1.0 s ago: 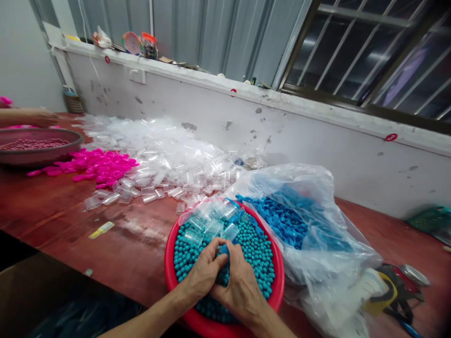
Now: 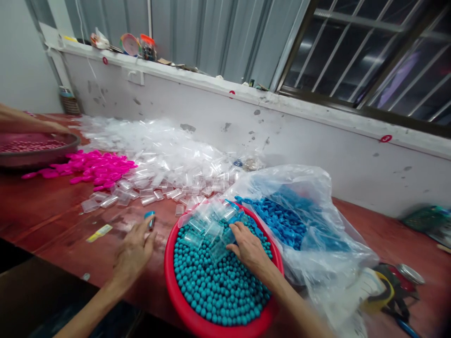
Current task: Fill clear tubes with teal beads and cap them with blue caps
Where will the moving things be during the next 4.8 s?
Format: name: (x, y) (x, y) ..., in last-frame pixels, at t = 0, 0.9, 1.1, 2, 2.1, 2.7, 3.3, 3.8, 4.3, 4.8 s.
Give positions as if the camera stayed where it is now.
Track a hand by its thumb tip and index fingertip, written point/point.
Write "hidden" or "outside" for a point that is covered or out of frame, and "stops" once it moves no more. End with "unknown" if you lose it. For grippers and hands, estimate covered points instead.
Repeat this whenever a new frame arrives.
clear plastic tube: (148, 226) (155, 207) stops
blue cap: (149, 216) (149, 204) stops
clear plastic tube: hidden (218, 236) (202, 239) (221, 261) (221, 262) (222, 256) (223, 263) (224, 261) (226, 266) (224, 268)
blue cap: hidden hidden hidden hidden hidden (252, 258) (232, 248) (229, 248) (231, 253) (229, 254)
left hand: (155, 231)/(156, 216) (214, 232)/(219, 229) (206, 235)/(210, 229) (227, 254)/(227, 253) (230, 254)/(228, 253) (228, 246)/(228, 244) (231, 253)/(230, 254) (232, 252)/(230, 239) (233, 258)/(234, 243) (231, 255)/(231, 248)
right hand: (230, 247)/(228, 228) (226, 269)/(227, 275) (226, 264)/(227, 262) (235, 248)/(229, 248) (234, 243)/(228, 242) (252, 250)/(249, 242) (236, 263)/(228, 244) (239, 256)/(229, 244) (243, 262)/(231, 255) (238, 264)/(229, 249)

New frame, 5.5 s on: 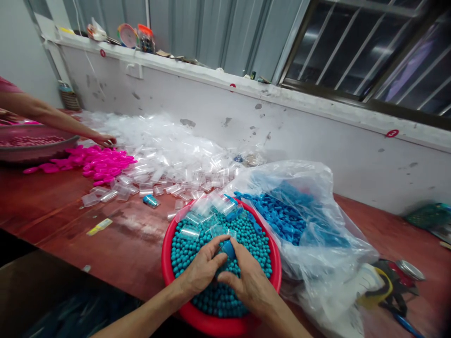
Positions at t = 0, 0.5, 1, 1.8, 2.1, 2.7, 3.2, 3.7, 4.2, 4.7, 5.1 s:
clear plastic tube: (223, 263) (221, 268) (159, 231) (119, 241) stops
blue cap: (228, 249) (223, 251) (165, 224) (113, 235) stops
left hand: (229, 255)/(234, 239) (227, 258)/(231, 249) (164, 224)/(161, 210) (230, 268)/(232, 270) unknown
right hand: (220, 271)/(226, 240) (212, 275)/(221, 247) (234, 241)/(234, 223) (258, 230)/(254, 226) (255, 236)/(250, 228) (245, 241)/(242, 240) (243, 239)/(240, 232) (247, 243)/(244, 249) (242, 243)/(234, 232) stops

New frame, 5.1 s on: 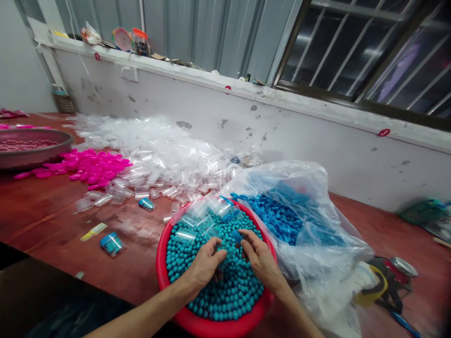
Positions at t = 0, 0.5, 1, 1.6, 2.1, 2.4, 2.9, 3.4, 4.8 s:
clear plastic tube: (223, 257) (221, 256) (222, 258) (222, 258) (222, 262) (223, 262) (223, 265) (212, 249) (114, 264)
blue cap: (237, 238) (231, 242) (229, 248) (226, 246) (226, 250) (229, 251) (225, 251) (216, 241) (128, 254)
left hand: (229, 251)/(227, 249) (225, 251)/(224, 251) (226, 251)/(225, 250) (228, 251)/(229, 244) (228, 252)/(228, 245) (228, 254)/(230, 244) (230, 258)/(234, 244) (211, 245)/(215, 231) (219, 265)/(221, 261)
right hand: (240, 244)/(232, 234) (236, 246)/(229, 240) (240, 249)/(232, 244) (235, 247)/(224, 245) (235, 261)/(227, 254) (239, 247)/(236, 231) (216, 276)/(228, 229) (221, 263)/(226, 226) (234, 244)/(235, 243)

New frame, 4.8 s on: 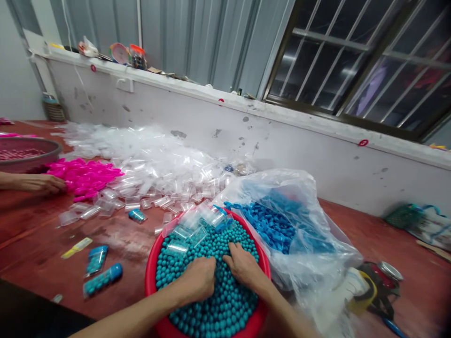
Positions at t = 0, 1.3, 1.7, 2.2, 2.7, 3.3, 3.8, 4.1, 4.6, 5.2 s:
clear plastic tube: hidden (207, 262) (209, 264) (210, 268) (208, 268) (211, 266) (209, 272) (194, 258) (124, 251) (130, 249)
blue cap: hidden (230, 236) (218, 253) (214, 256) (212, 254) (216, 253) (209, 255) (198, 247) (166, 251) (126, 257)
clear plastic tube: hidden hidden (177, 249) (177, 249) (177, 249) (177, 249) (177, 249) (177, 249) (177, 248) (197, 256)
left hand: (212, 279)/(214, 274) (215, 255)/(213, 253) (217, 260)/(216, 257) (217, 260)/(219, 247) (213, 255)/(214, 245) (214, 258)/(215, 239) (212, 261)/(215, 250) (192, 253)/(196, 241) (153, 248)/(160, 231) (201, 264)/(203, 262)
right hand: (228, 255)/(229, 254) (228, 239)/(223, 235) (222, 257)/(215, 261) (223, 258)/(217, 270) (219, 260)/(212, 263) (215, 272)/(214, 245) (199, 281)/(207, 249) (202, 275)/(207, 241) (189, 251)/(183, 252) (226, 253)/(224, 248)

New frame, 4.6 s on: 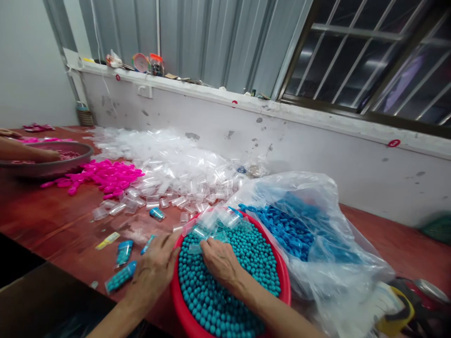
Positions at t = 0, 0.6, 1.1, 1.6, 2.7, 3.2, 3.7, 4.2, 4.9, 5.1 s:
blue cap: (186, 250) (151, 252) stops
clear plastic tube: (197, 248) (216, 257) (229, 260) (229, 266) (229, 262) (226, 265) (226, 259) (229, 263) stops
handful of blue caps: hidden hidden hidden hidden (253, 224) (257, 219) (260, 230) stops
left hand: (176, 246)/(181, 231) (220, 265)/(221, 263) (239, 265)/(237, 263) (240, 265)/(236, 259) (237, 257)/(235, 253) (235, 255)/(233, 254) (233, 259)/(233, 253) (234, 258)/(234, 252) (233, 253)/(232, 244) (235, 255)/(234, 247)
right hand: (208, 252)/(202, 252) (243, 256)/(240, 251) (239, 251)/(235, 252) (254, 238)/(247, 229) (261, 223)/(255, 220) (246, 232)/(243, 232) (240, 256)/(233, 246) (244, 254)/(238, 253) (239, 260)/(233, 260) (244, 257)/(239, 242)

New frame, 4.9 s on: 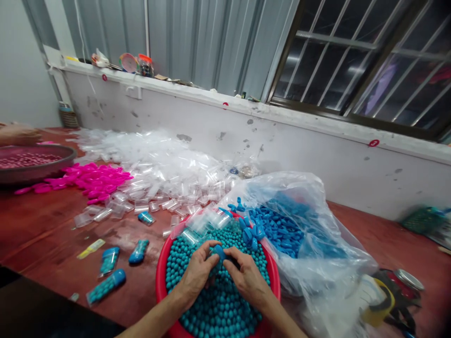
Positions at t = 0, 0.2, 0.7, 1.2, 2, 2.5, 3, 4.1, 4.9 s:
clear plastic tube: (214, 264) (216, 266) (221, 265) (217, 278) (128, 256) stops
blue cap: (218, 253) (221, 254) (223, 249) (215, 261) (131, 246) stops
clear plastic tube: hidden hidden hidden hidden (190, 240) (208, 252) (225, 263) (211, 260) (219, 263)
left hand: (222, 253)/(222, 244) (225, 255)/(224, 247) (227, 256)/(228, 240) (221, 263)/(225, 257) (189, 246)/(191, 235) (193, 268)/(198, 258) (223, 271)/(223, 269) (215, 262)/(215, 258) (224, 257)/(224, 252)
right hand: (228, 260)/(222, 260) (233, 258)/(229, 243) (212, 284)/(224, 235) (208, 299)/(213, 248) (207, 247)/(202, 244) (217, 259)/(219, 250) (239, 252)/(236, 247) (229, 256)/(227, 241) (235, 248)/(229, 237)

